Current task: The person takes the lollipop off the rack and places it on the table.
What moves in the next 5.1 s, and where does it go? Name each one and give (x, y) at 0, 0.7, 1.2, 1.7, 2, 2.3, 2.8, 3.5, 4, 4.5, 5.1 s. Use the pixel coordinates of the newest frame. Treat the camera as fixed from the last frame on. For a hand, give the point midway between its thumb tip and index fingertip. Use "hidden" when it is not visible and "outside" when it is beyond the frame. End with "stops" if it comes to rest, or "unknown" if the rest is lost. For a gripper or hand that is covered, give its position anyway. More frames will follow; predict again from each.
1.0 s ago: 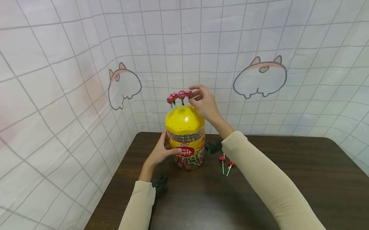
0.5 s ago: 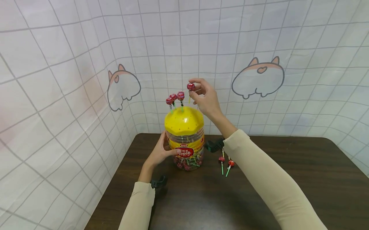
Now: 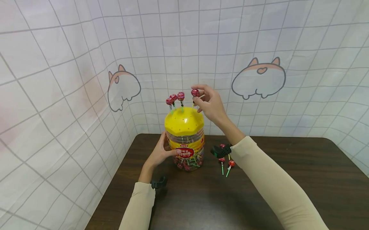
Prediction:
red lollipop with yellow stick: (195, 95) (204, 104) (214, 114) (224, 123) (229, 129) (234, 140) (238, 156) (238, 160) (237, 161) stops
right hand: (192, 94) (201, 104) (211, 113) (220, 121) (225, 128) (230, 139) (234, 153) (233, 157) stops

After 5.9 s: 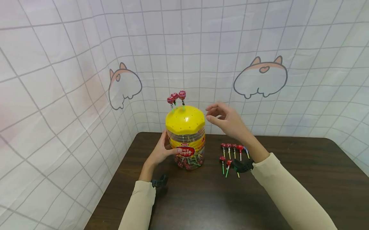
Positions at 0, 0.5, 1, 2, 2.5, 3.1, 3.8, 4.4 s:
red lollipop with green stick: (182, 96) (182, 96) (182, 95) (186, 98) (194, 112) (210, 134) (240, 147) (243, 151)
right hand: (205, 114) (188, 99) (183, 98) (184, 98) (192, 112) (208, 133) (235, 145) (239, 149)

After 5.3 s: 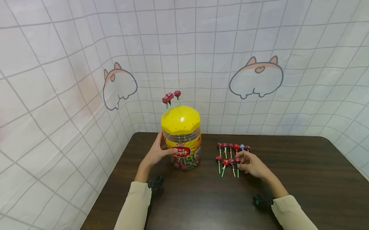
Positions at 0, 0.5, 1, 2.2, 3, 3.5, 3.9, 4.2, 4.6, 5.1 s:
red lollipop with green stick: (177, 95) (177, 95) (177, 95) (177, 95) (177, 95) (177, 95) (177, 94) (178, 90) (180, 88) (190, 93)
right hand: (234, 159) (234, 160) (235, 160) (223, 146) (188, 107) (181, 97) (178, 96) (178, 92) (180, 89) (189, 94)

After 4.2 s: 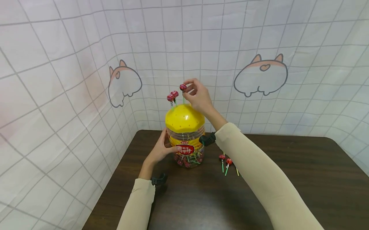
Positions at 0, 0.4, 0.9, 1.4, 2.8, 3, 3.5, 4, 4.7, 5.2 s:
red lollipop with green stick: (183, 88) (185, 86) (196, 91) (202, 100) (234, 130) (240, 135) (249, 146) (250, 152) (250, 159) (249, 160)
right hand: (183, 90) (185, 87) (194, 92) (200, 101) (230, 131) (236, 135) (244, 144) (246, 152) (244, 158) (245, 159)

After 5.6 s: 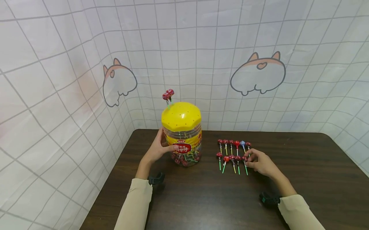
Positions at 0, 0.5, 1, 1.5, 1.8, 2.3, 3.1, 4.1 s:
red lollipop with green stick: (170, 93) (170, 93) (170, 93) (170, 93) (170, 93) (170, 92) (185, 91) (206, 109)
right hand: (242, 158) (241, 153) (214, 131) (181, 102) (173, 94) (170, 93) (183, 91) (202, 109)

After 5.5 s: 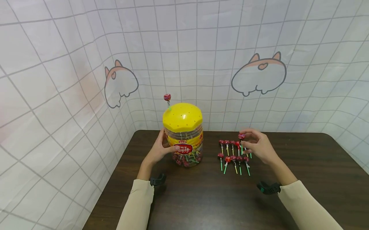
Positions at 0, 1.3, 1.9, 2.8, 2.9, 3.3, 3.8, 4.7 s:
red lollipop with green stick: (242, 137) (253, 160) (252, 161) (252, 162) (252, 162) (256, 162) (256, 162) hidden
right hand: (237, 137) (248, 158) (248, 159) (248, 160) (248, 159) (247, 147) (214, 124) (171, 101)

